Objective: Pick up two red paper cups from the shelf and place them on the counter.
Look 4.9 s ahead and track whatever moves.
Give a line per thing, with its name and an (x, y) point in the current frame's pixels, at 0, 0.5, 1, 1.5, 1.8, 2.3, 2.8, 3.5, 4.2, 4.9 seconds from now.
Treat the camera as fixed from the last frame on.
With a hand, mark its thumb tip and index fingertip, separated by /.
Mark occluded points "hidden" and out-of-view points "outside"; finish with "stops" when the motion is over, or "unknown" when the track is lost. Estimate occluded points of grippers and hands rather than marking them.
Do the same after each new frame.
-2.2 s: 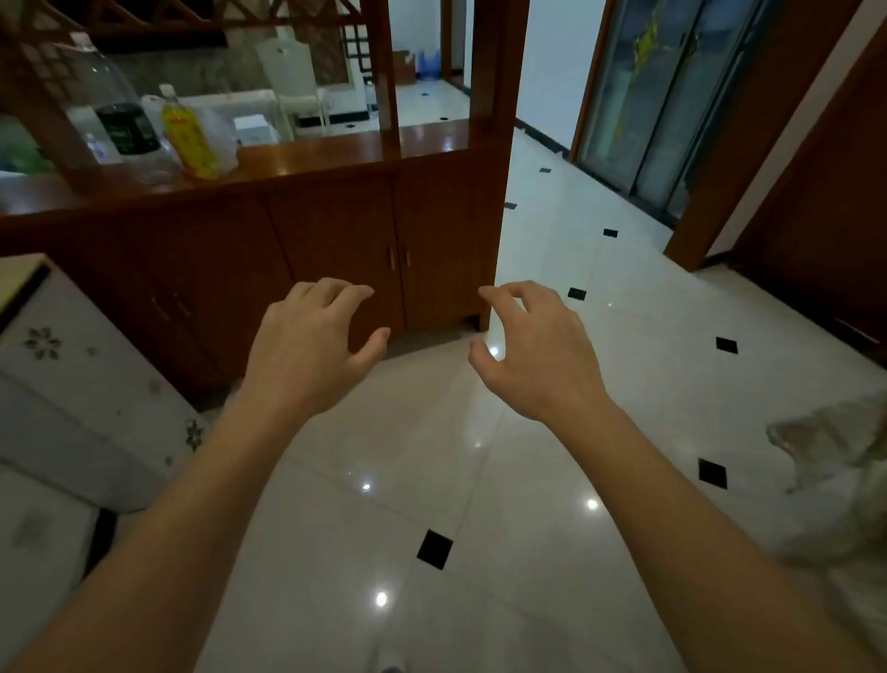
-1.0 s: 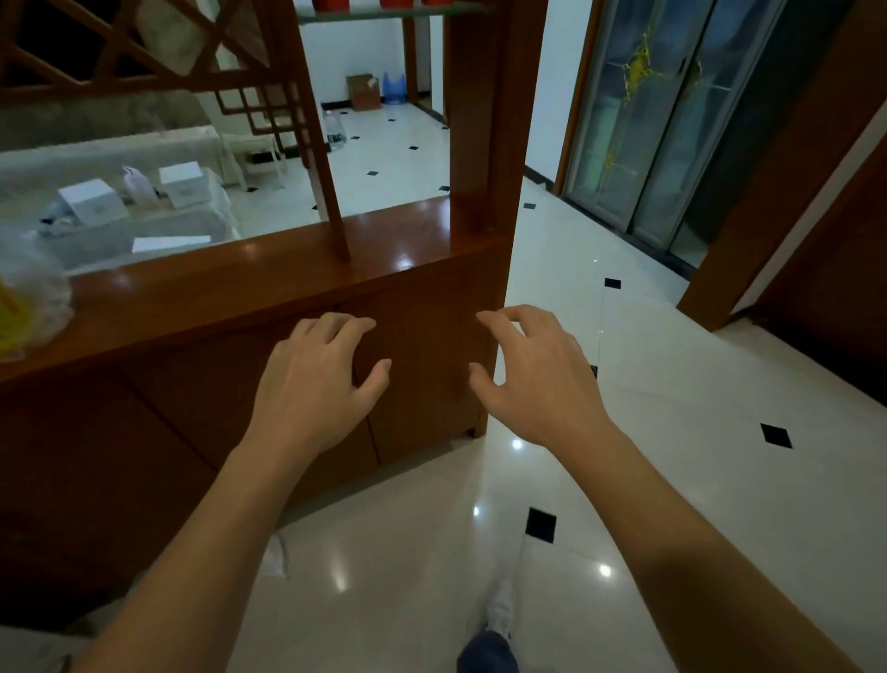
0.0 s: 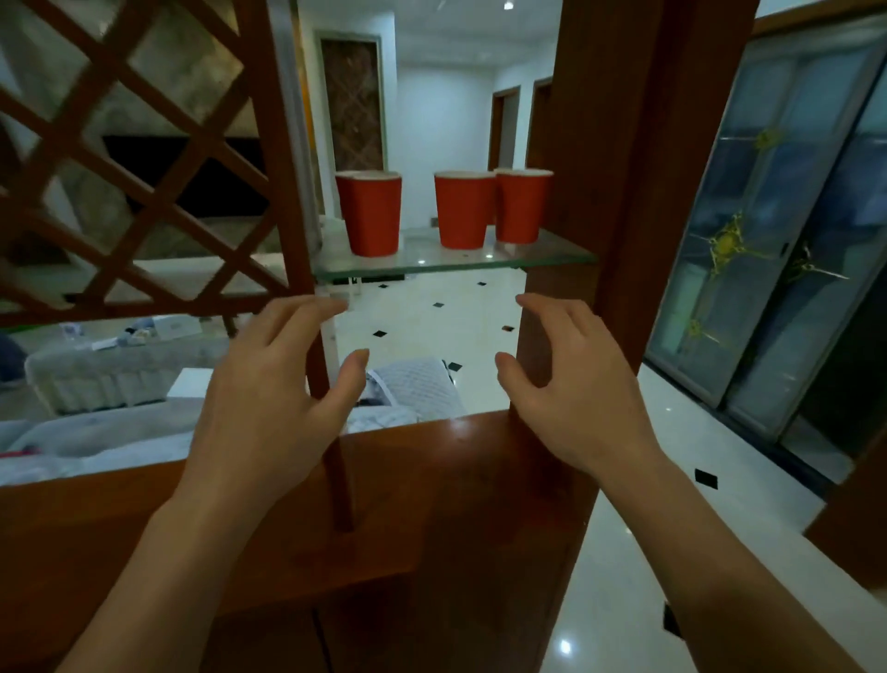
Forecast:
red paper cup: (370, 212) (370, 212) (369, 217) (373, 215) (393, 207) (508, 301) (846, 627) hidden hidden hidden
red paper cup: (463, 210) (463, 210) (459, 218) (458, 219) (494, 218) (640, 322) outside hidden hidden hidden
left hand: (360, 352)/(344, 305) (408, 227)/(356, 170) (405, 204)/(329, 155) (409, 191)/(357, 163) (428, 182)/(378, 145) (529, 294)/(501, 240) outside/(883, 549) unknown
right hand: (499, 355)/(520, 296) (478, 220)/(511, 183) (439, 211)/(475, 180) (431, 196)/(474, 170) (462, 194)/(509, 155) (594, 309)/(657, 259) outside unknown

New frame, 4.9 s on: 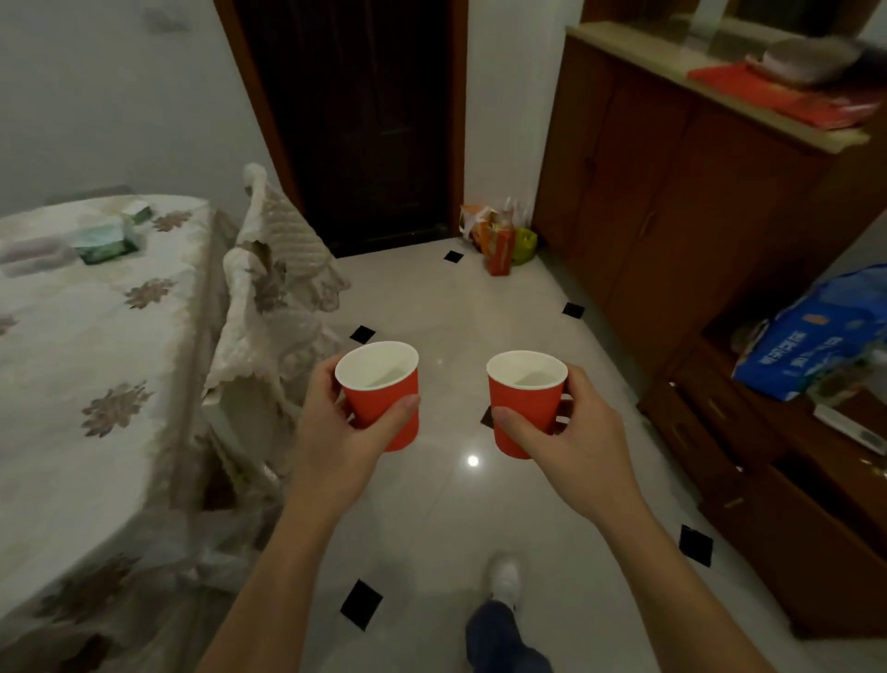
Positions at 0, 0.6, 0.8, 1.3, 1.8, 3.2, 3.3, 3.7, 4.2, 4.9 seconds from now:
red paper cup: (381, 394) (496, 176) (497, 151) (468, 79) (493, 60) outside outside (639, 7) (645, 11) (644, 12)
red paper cup: (525, 401) (563, 219) (554, 195) (516, 120) (537, 96) (652, 42) (658, 47) (675, 46) (677, 52) (677, 57)
left hand: (414, 409)/(366, 358) (513, 184)/(476, 163) (512, 161)/(483, 143) (480, 88)/(462, 75) (503, 68)/(490, 56) (614, 5)/(618, 0) (621, 6)/(625, 2) (641, 20)/(646, 6) (647, 25)/(650, 12) (621, 30)/(626, 26)
right hand: (500, 418)/(539, 357) (553, 192)/(576, 172) (545, 164)/(565, 153) (500, 86)/(522, 79) (524, 62)/(541, 61) (629, 6)/(655, 5) (634, 13)/(660, 9) (651, 16)/(675, 9) (654, 27)/(676, 19) (650, 39)/(670, 38)

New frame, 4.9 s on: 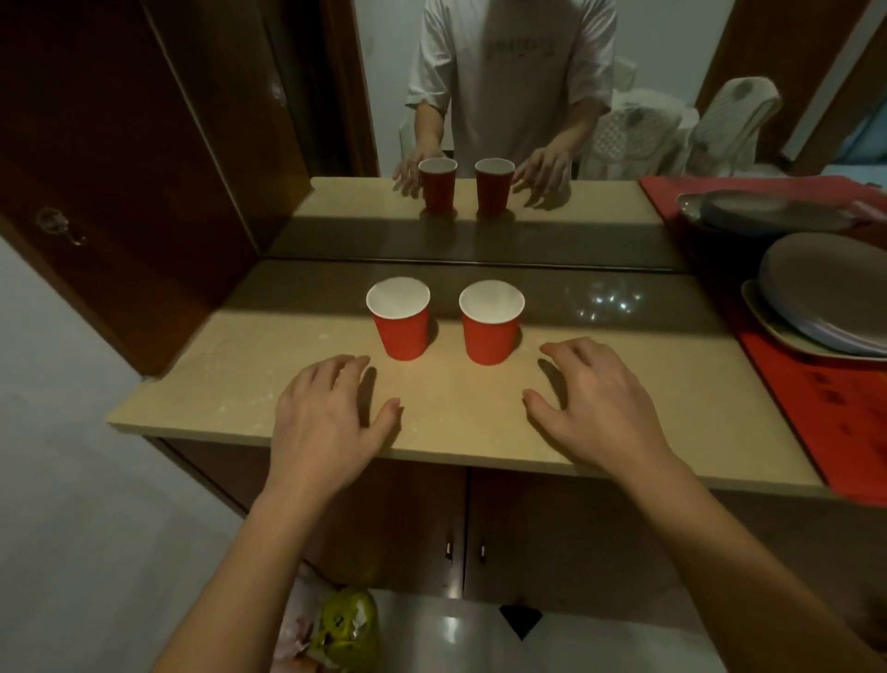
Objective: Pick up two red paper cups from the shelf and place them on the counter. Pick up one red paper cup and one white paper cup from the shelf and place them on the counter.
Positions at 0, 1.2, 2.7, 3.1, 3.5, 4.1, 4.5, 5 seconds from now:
left hand: (395, 399)/(365, 360) outside unknown
right hand: (526, 392)/(547, 351) outside unknown

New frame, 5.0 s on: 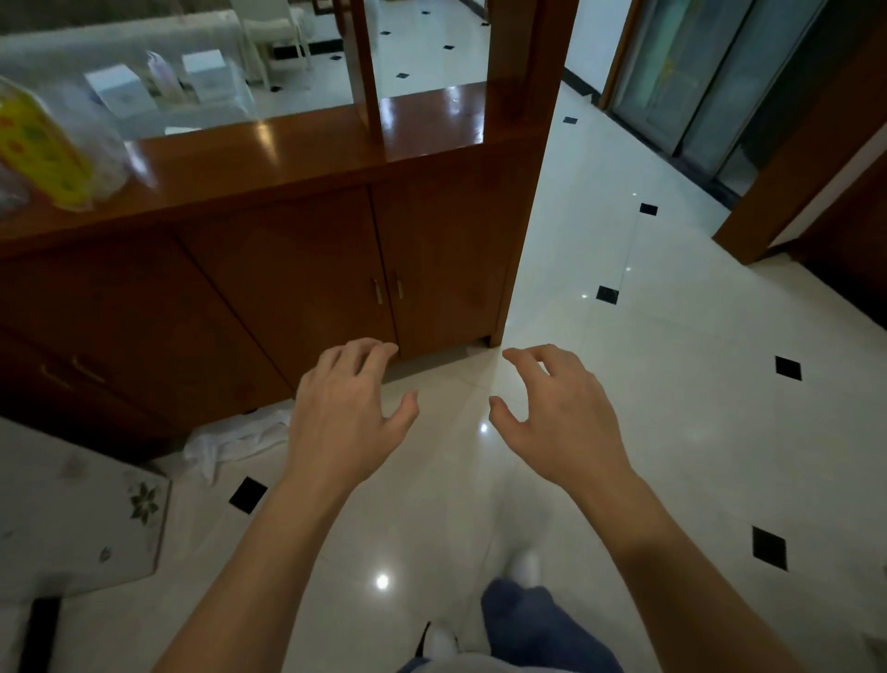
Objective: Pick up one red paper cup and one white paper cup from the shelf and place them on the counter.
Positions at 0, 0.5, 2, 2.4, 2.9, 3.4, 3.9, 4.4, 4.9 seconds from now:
left hand: (409, 393)/(388, 349) (461, 207)/(442, 185) outside outside outside outside outside outside outside
right hand: (495, 401)/(513, 360) (520, 209)/(529, 187) outside outside outside outside outside outside outside

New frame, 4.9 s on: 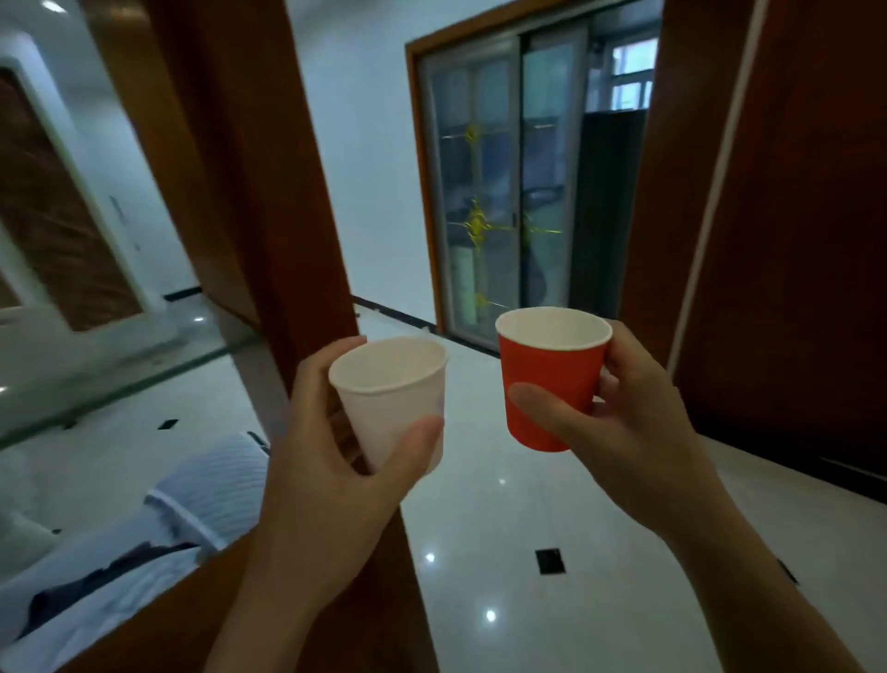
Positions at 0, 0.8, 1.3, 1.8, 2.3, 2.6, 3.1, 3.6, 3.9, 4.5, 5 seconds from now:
red paper cup: (552, 376) outside hidden hidden hidden hidden hidden hidden hidden hidden hidden
white paper cup: (395, 402) outside outside hidden hidden hidden hidden hidden hidden hidden hidden
left hand: (441, 436)/(377, 341) outside unknown
right hand: (522, 411)/(557, 313) outside unknown

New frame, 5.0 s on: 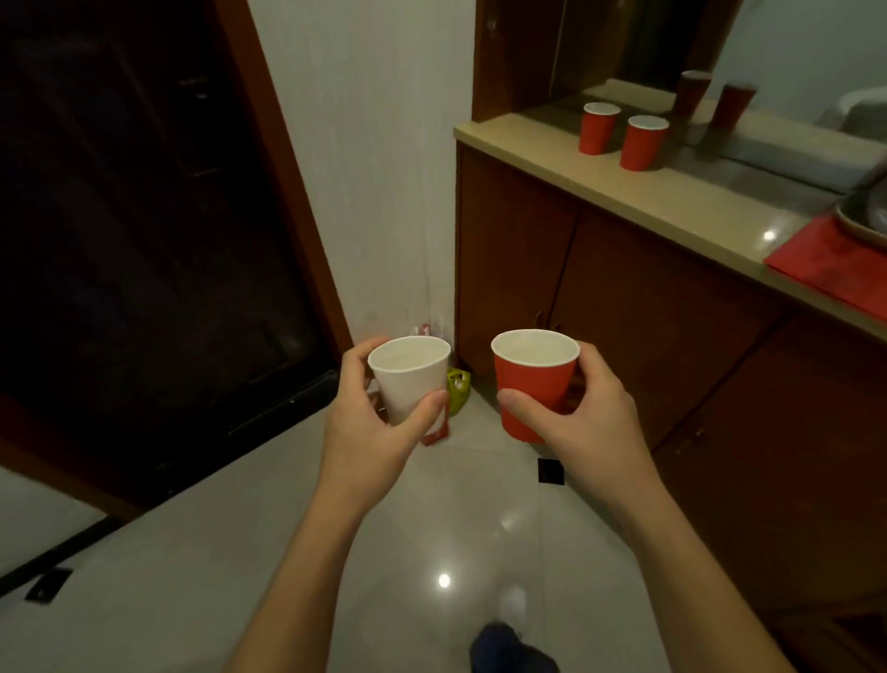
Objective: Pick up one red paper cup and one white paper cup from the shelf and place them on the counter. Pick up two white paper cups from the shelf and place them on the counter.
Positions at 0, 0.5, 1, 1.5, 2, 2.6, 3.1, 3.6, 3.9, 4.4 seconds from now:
red paper cup: (534, 383) (565, 252) (664, 219) (751, 226) (755, 223) (758, 223) (757, 214) stops
white paper cup: (412, 382) (499, 207) (601, 154) (675, 144) (691, 150) (690, 153) (688, 152) (688, 152) (688, 152) hidden
left hand: (449, 401)/(394, 339) (520, 219)/(487, 188) (613, 167)/(597, 140) (684, 157)/(679, 136) (696, 173)/(691, 143) (690, 177)/(684, 153) (657, 181)/(659, 166) (677, 194)/(690, 180) (680, 234)/(703, 222) (679, 366)/(732, 372)
right hand: (503, 395)/(548, 339) (555, 212)/(583, 189) (650, 158)/(687, 149) (719, 157)/(764, 153) (717, 171)/(769, 161) (715, 183)/(773, 170) (725, 206)/(762, 201) (728, 219)/(771, 215) (708, 269)/(761, 275) (665, 420)/(724, 462)

